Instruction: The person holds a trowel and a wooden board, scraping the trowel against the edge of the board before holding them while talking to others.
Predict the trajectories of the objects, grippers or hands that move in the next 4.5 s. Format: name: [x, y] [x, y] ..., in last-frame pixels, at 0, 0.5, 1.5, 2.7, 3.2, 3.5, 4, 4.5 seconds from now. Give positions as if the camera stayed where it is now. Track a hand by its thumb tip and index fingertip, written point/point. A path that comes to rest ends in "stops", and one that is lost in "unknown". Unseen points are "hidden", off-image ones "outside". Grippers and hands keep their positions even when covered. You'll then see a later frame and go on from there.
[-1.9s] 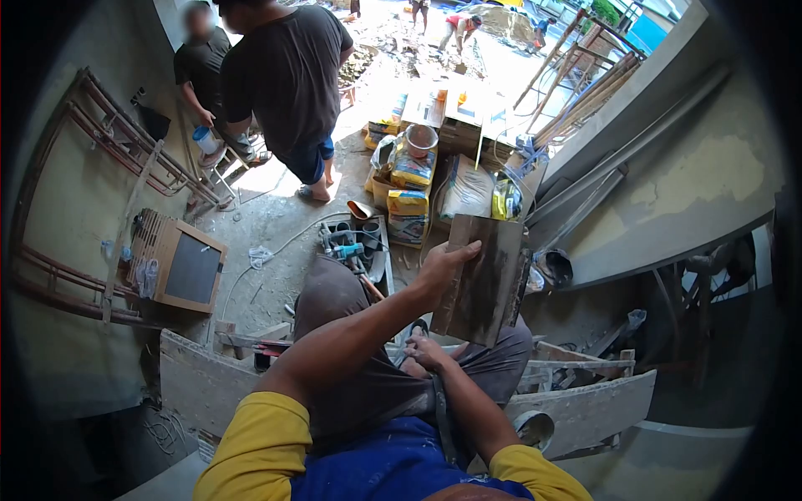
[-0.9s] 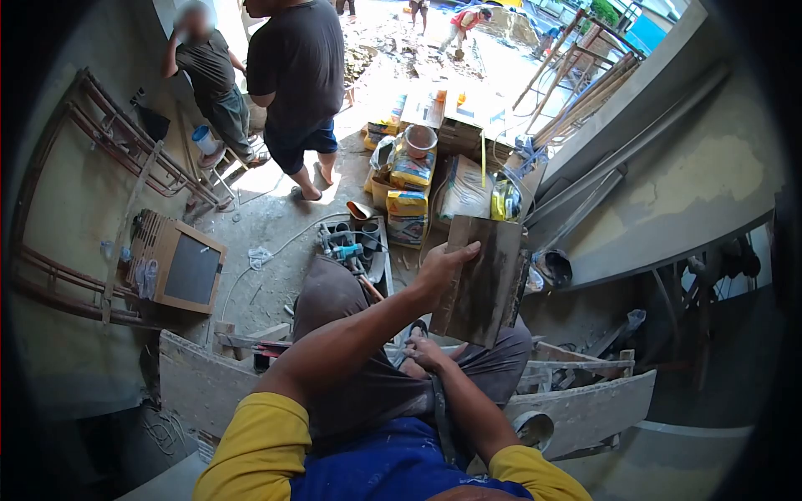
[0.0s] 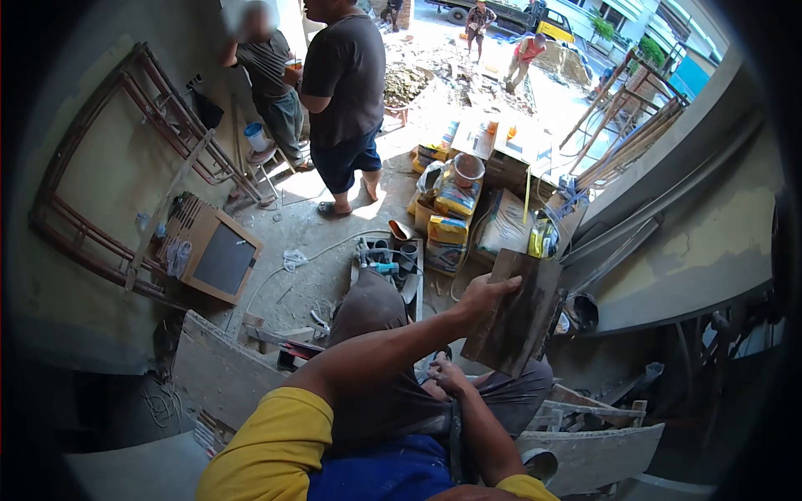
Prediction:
dark wooden board: [515, 313] [515, 312] [516, 316] [548, 333] [565, 339] [577, 346] [554, 303] [536, 310]
left hand: [520, 274]/[520, 279] [519, 275]/[521, 280] [523, 277]/[522, 282] [555, 294]/[556, 301] [568, 298]/[568, 304] [588, 301]/[587, 307] [555, 259]/[563, 273] [534, 274]/[539, 286]
right hand: [428, 369]/[431, 361] [428, 368]/[431, 361] [427, 368]/[430, 359] [436, 338]/[433, 333] [453, 301]/[448, 303] [441, 331]/[450, 327] [418, 399]/[418, 398] [423, 365]/[424, 362]

